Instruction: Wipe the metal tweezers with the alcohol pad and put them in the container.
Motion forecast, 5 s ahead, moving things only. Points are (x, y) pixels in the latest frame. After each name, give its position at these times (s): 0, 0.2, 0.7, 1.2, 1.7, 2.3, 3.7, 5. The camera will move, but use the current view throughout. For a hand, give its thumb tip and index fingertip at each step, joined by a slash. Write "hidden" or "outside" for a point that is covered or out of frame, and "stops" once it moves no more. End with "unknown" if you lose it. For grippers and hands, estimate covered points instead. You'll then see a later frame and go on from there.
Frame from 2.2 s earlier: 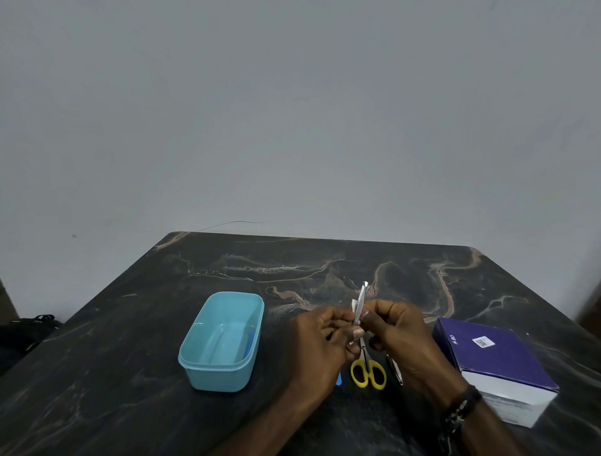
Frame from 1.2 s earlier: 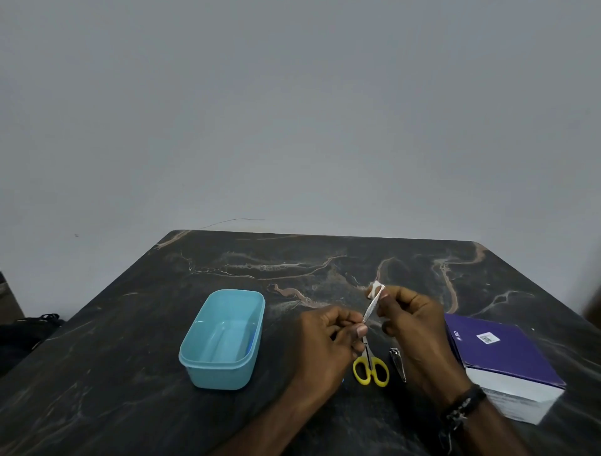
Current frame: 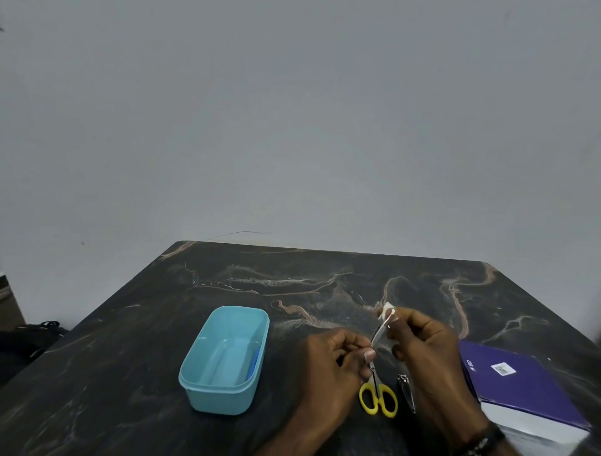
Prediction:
metal tweezers: (377, 337) (370, 332) (371, 333) (375, 333) (378, 336) (367, 326) (372, 333) (371, 340)
white alcohol pad: (388, 311) (368, 322) (369, 322) (377, 316) (387, 311) (382, 312) stops
right hand: (386, 311)/(377, 311) (369, 324)/(361, 336) (370, 323)/(362, 335) (375, 320)/(367, 326) (387, 311)/(378, 313) (382, 313)/(376, 314) (383, 313)/(374, 313) (378, 320)/(367, 322)

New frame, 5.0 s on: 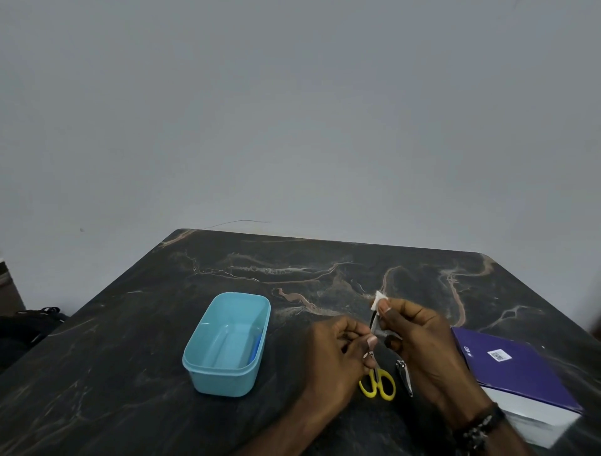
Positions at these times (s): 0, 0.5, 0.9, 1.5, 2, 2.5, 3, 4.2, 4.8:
metal tweezers: (372, 326) (372, 327) (376, 327) (373, 325) (374, 326) (375, 325) (354, 304) (363, 319) (372, 327)
white alcohol pad: (378, 300) (378, 301) (382, 299) (383, 298) (384, 297) (390, 296) (375, 308) (370, 310) (378, 305)
left hand: (371, 336)/(371, 335) (372, 335)/(373, 336) (373, 337)/(374, 337) (371, 335)/(372, 335) (374, 338)/(371, 334) (377, 336)/(369, 330) (351, 309)/(347, 299) (362, 324)/(353, 283) (380, 335)/(364, 317)
right hand: (379, 306)/(368, 309) (378, 307)/(370, 308) (382, 304)/(376, 305) (382, 304)/(375, 305) (382, 302)/(375, 304) (387, 301)/(381, 301) (375, 314)/(366, 317) (372, 311)/(361, 312) (380, 304)/(369, 310)

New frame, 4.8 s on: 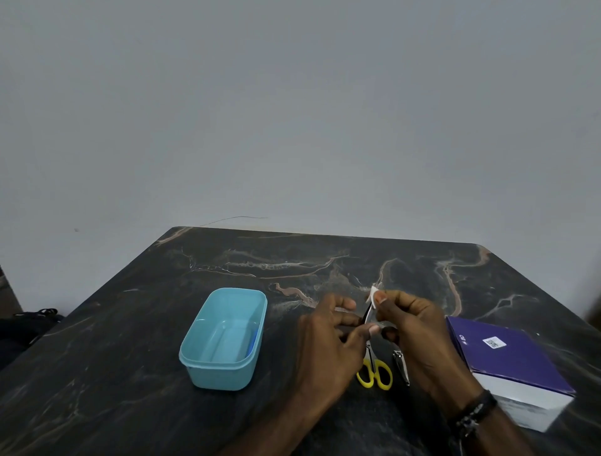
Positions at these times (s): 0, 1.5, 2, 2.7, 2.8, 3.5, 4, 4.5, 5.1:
white alcohol pad: (374, 295) (375, 295) (379, 293) (378, 294) (378, 293) (363, 302) (399, 285) (370, 294) (376, 294)
left hand: (376, 324)/(360, 307) (376, 330)/(381, 345) (377, 330)/(380, 344) (378, 331)/(378, 347) (379, 331)/(378, 346) (371, 324)/(370, 342) (378, 327)/(374, 345) (360, 312)/(370, 339) (372, 322)/(370, 350)
right hand: (375, 294)/(365, 301) (375, 292)/(365, 304) (382, 289)/(371, 295) (379, 292)/(370, 298) (378, 291)/(369, 300) (366, 299)/(355, 311) (397, 284)/(386, 287) (374, 294)/(359, 298) (378, 294)/(365, 298)

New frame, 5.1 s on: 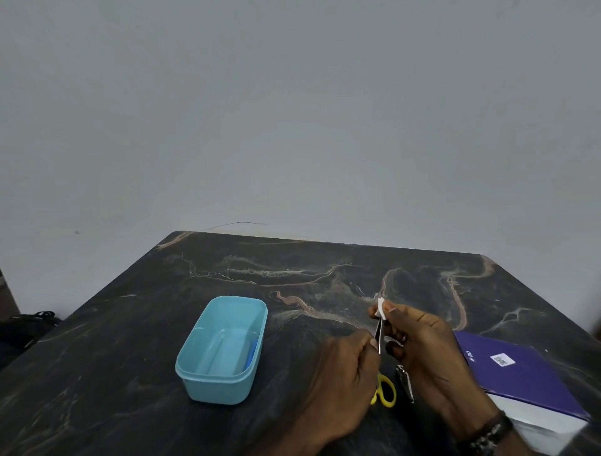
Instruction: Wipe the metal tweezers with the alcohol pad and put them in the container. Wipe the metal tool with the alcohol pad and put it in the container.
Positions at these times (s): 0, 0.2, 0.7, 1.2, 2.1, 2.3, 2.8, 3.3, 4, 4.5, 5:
metal tweezers: (379, 335) (371, 333) (371, 333) (371, 333) (385, 338) (382, 334) (370, 326) (359, 311) (374, 334) (261, 268) (247, 346)
white alcohol pad: (380, 307) (370, 315) (369, 315) (370, 314) (391, 307) (384, 313) (368, 316) (377, 310) (406, 292) (399, 294) (399, 297)
left hand: (375, 336)/(374, 366) (365, 331)/(369, 360) (367, 333)/(368, 359) (368, 336)/(367, 366) (384, 340)/(387, 352) (380, 338)/(384, 351) (367, 329)/(378, 340) (359, 319)/(360, 323) (379, 342)/(372, 347) (267, 280)/(255, 291) (242, 349)/(227, 315)
right hand: (382, 308)/(368, 311) (371, 313)/(357, 328) (371, 313)/(358, 328) (371, 313)/(357, 328) (395, 299)/(384, 301) (384, 303)/(370, 305) (370, 314)/(356, 325) (378, 309)/(368, 312) (410, 291)/(406, 289) (405, 291)/(398, 290) (405, 292)/(399, 293)

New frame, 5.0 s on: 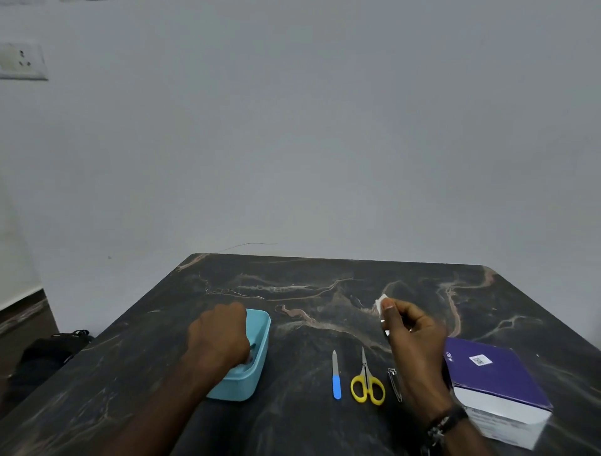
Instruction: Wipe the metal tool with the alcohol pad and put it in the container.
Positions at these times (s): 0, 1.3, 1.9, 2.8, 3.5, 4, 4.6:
white alcohol pad: (381, 305) (366, 310) (370, 312) (360, 312) (369, 309) (376, 305) (369, 311)
blue-handled metal nail file: (336, 375) (341, 357) (359, 310) (358, 317) (366, 326) (371, 331) (364, 321)
left hand: (248, 353)/(235, 325) (333, 362)/(327, 356) (359, 326)/(355, 320) (361, 333)/(358, 329) (369, 341)/(365, 337) (373, 345)/(371, 342) (367, 335)/(363, 333)
right hand: (386, 300)/(382, 301) (371, 308)/(366, 305) (374, 313)/(367, 311) (366, 314)/(356, 315) (368, 312)/(360, 314) (373, 308)/(365, 308) (367, 313)/(359, 315)

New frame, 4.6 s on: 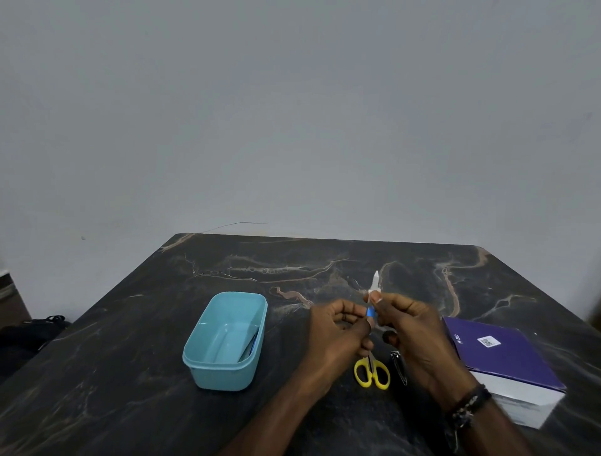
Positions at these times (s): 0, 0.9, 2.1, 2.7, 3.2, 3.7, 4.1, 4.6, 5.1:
white alcohol pad: (374, 292) (394, 283) (368, 296) (362, 304) (363, 303) (362, 303) (368, 297) (380, 291) (350, 312)
blue-handled metal nail file: (372, 304) (370, 302) (356, 303) (363, 307) (364, 308) (363, 309) (364, 312) (366, 313) (332, 295)
left hand: (371, 318)/(368, 315) (360, 308)/(362, 306) (360, 305)/(368, 286) (362, 313)/(359, 273) (362, 314)/(345, 272) (360, 313)/(345, 274) (363, 314)/(351, 278) (362, 311)/(352, 290) (330, 279)/(318, 276)
right hand: (372, 295)/(363, 297) (390, 283)/(380, 289) (371, 294)/(359, 299) (361, 305)/(352, 316) (362, 302)/(356, 319) (362, 304)/(353, 318) (367, 298)/(356, 311) (376, 293)/(366, 299) (345, 315)/(339, 328)

